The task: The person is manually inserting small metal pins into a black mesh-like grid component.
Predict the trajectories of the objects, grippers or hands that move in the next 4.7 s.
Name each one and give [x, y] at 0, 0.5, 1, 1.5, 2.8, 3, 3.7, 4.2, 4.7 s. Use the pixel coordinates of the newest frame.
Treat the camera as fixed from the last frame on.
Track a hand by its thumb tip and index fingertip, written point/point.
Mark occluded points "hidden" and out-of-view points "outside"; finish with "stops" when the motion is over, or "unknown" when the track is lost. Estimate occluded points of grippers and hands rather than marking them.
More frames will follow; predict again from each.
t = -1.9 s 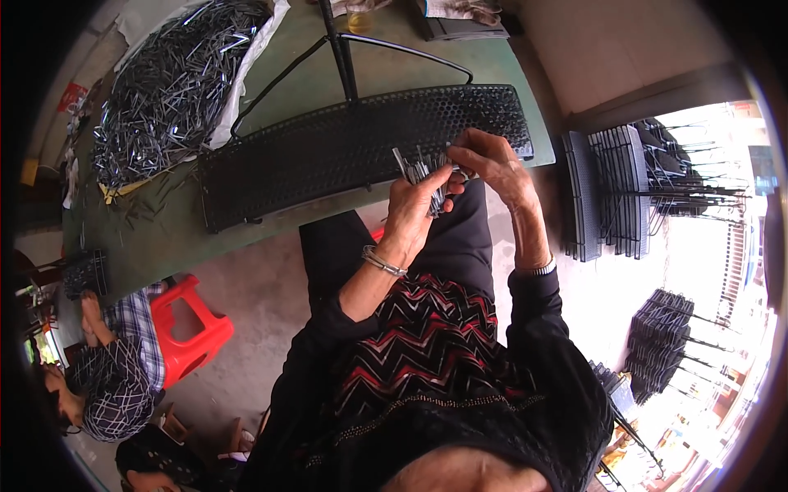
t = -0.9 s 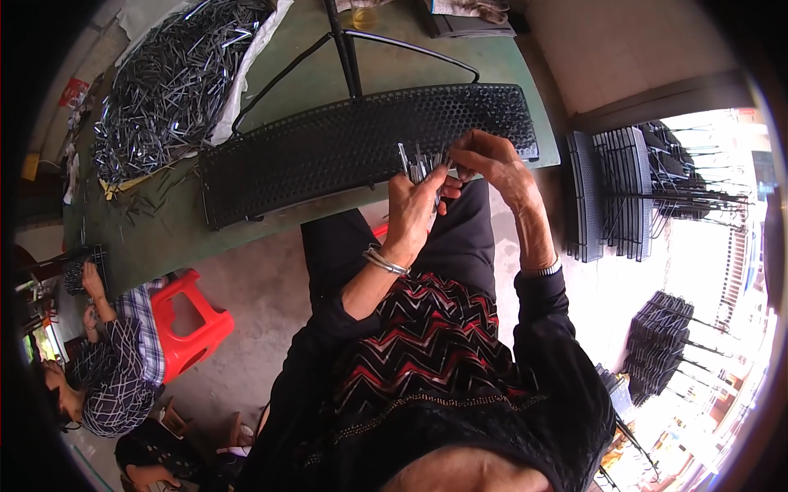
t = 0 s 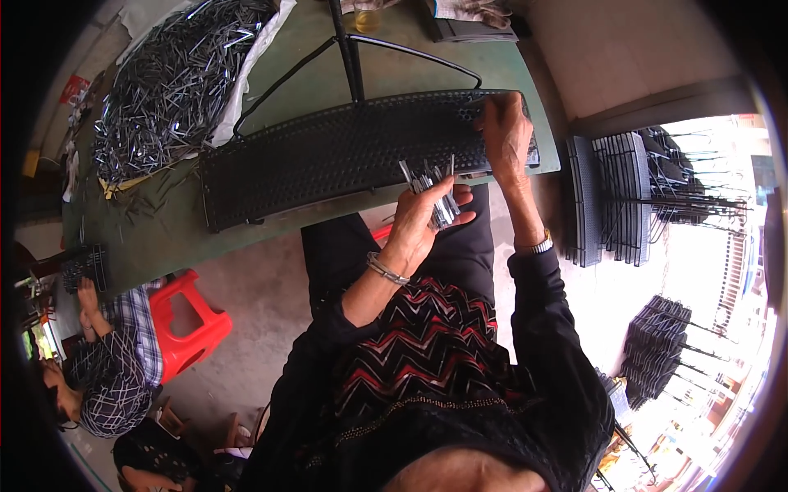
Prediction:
right hand: [490, 100]/[494, 103] [476, 102]/[479, 97] [461, 147]/[461, 147] [460, 168]/[460, 169] [504, 110]/[503, 108] [499, 108]/[499, 105] [496, 107]/[495, 102] [487, 106]/[487, 102] [483, 111]/[484, 104]

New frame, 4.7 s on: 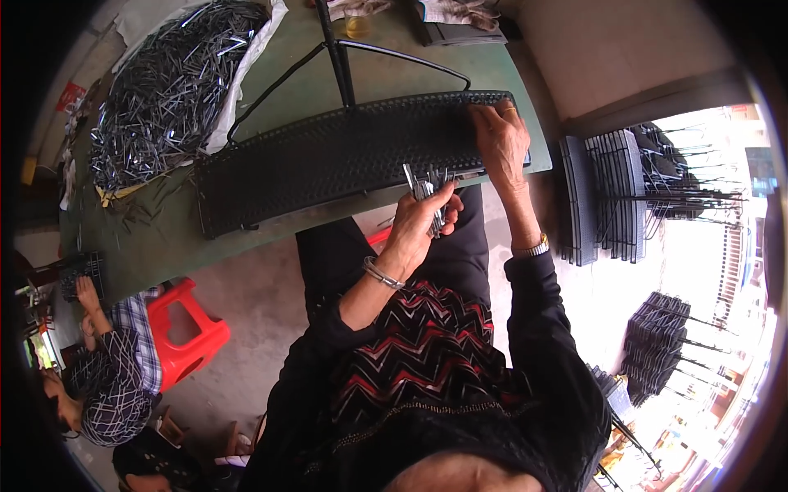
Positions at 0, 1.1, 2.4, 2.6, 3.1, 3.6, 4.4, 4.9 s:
small metal pin: hidden hidden hidden hidden [464, 184] [480, 177] [498, 140] hidden
left hand: [450, 183]/[455, 191] [455, 184]/[461, 189] [456, 185]/[460, 187] [463, 193]/[466, 195] [464, 190]/[467, 197] [460, 185]/[465, 188] [455, 185]/[465, 186] [453, 187]/[461, 188]
right hand: [473, 113]/[475, 106] [488, 160]/[485, 160] [470, 174]/[470, 176] [471, 187]/[473, 190] [474, 180]/[472, 183] [504, 162]/[501, 163] [518, 136]/[518, 135] [512, 135]/[512, 134]

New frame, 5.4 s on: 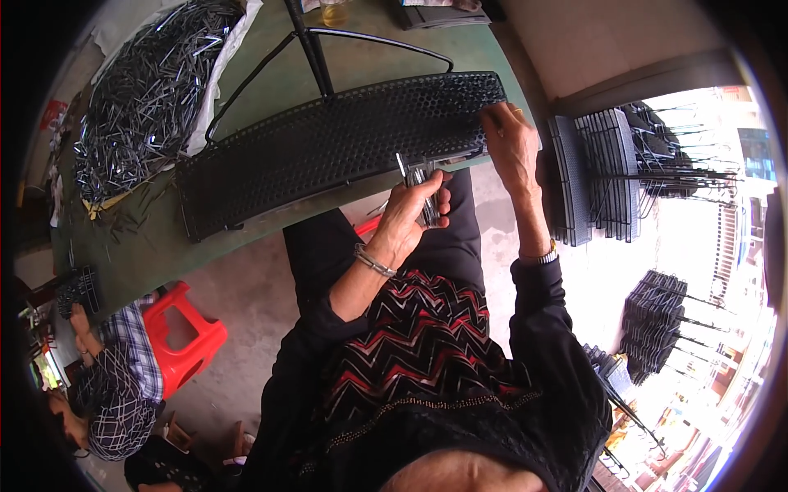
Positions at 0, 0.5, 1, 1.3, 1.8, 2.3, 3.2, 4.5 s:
bunch of metal pins: [421, 186] [424, 178] [432, 181] [433, 183] [437, 186] [440, 183] [444, 179] [430, 179]
left hand: [440, 170]/[448, 178] [450, 173]/[452, 183] [456, 178]/[460, 188] [458, 182]/[461, 192] [459, 179]/[466, 195] [462, 183]/[467, 196] [464, 189]/[458, 200] [453, 174]/[454, 187]
right hand: [487, 115]/[487, 112] [484, 115]/[486, 110] [481, 112]/[482, 101] [483, 117]/[486, 108] [482, 113]/[484, 104] [485, 113]/[488, 107] [465, 138]/[463, 143] [463, 165]/[457, 170]

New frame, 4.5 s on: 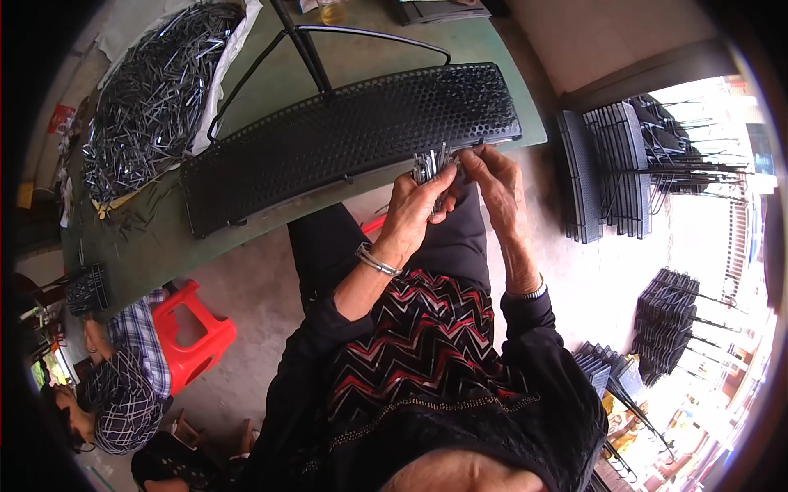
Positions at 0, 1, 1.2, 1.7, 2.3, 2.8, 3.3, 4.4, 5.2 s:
left hand: [452, 166]/[455, 179] [436, 157]/[443, 164] [435, 160]/[441, 165] [442, 165]/[447, 169] [444, 170]/[449, 174] [443, 170]/[450, 175] [450, 176]/[455, 178] [453, 178]/[456, 182] [440, 166]/[443, 170]
right hand: [463, 157]/[458, 163] [506, 116]/[506, 114] [502, 115]/[501, 114] [497, 112]/[496, 110] [483, 114]/[483, 109] [488, 112]/[488, 107] [469, 157]/[468, 148] [465, 172]/[461, 168] [493, 129]/[493, 128]

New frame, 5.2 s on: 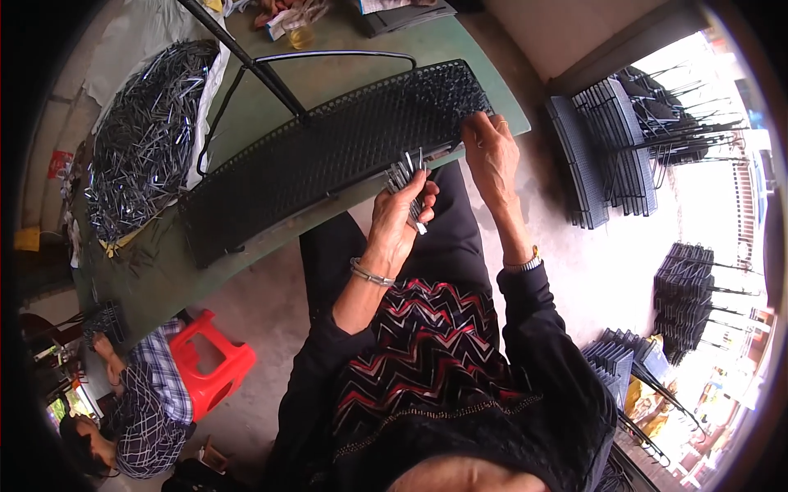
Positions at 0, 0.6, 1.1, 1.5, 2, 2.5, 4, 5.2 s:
bunch of metal pins: [409, 182] [414, 189] [411, 189] [410, 192] [410, 184] [412, 183] [408, 188] [382, 180]
left hand: [420, 171]/[425, 175] [428, 180]/[436, 182] [425, 183]/[433, 183] [428, 182]/[435, 184] [427, 176]/[435, 179] [430, 174]/[435, 181] [430, 180]/[438, 181] [390, 162]/[397, 163]
right hand: [471, 126]/[471, 125] [459, 113]/[460, 105] [472, 105]/[477, 104] [460, 147]/[462, 147] [454, 162]/[454, 162] [474, 123]/[474, 116] [434, 171]/[437, 170] [407, 185]/[395, 166]

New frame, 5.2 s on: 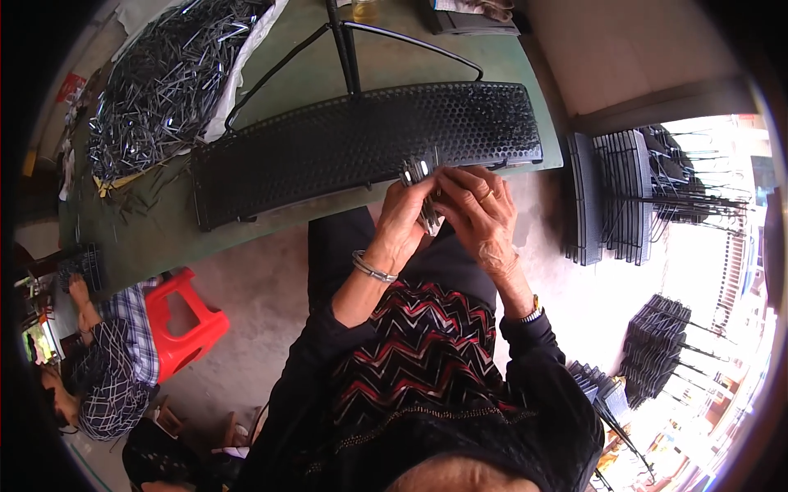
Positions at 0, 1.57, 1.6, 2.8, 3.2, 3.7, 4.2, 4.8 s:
left hand: [435, 167]/[441, 169] [440, 177]/[451, 181] [440, 177]/[450, 181] [435, 171]/[444, 175] [444, 174]/[447, 176] [447, 176]/[453, 182] [428, 157]/[438, 158] [445, 174]/[451, 178]
right hand: [450, 194]/[446, 174] [486, 94]/[489, 92] [483, 91]/[486, 89] [462, 98]/[468, 86] [452, 155]/[452, 158] [450, 162]/[450, 165] [447, 186]/[445, 165] [458, 166]/[456, 171]

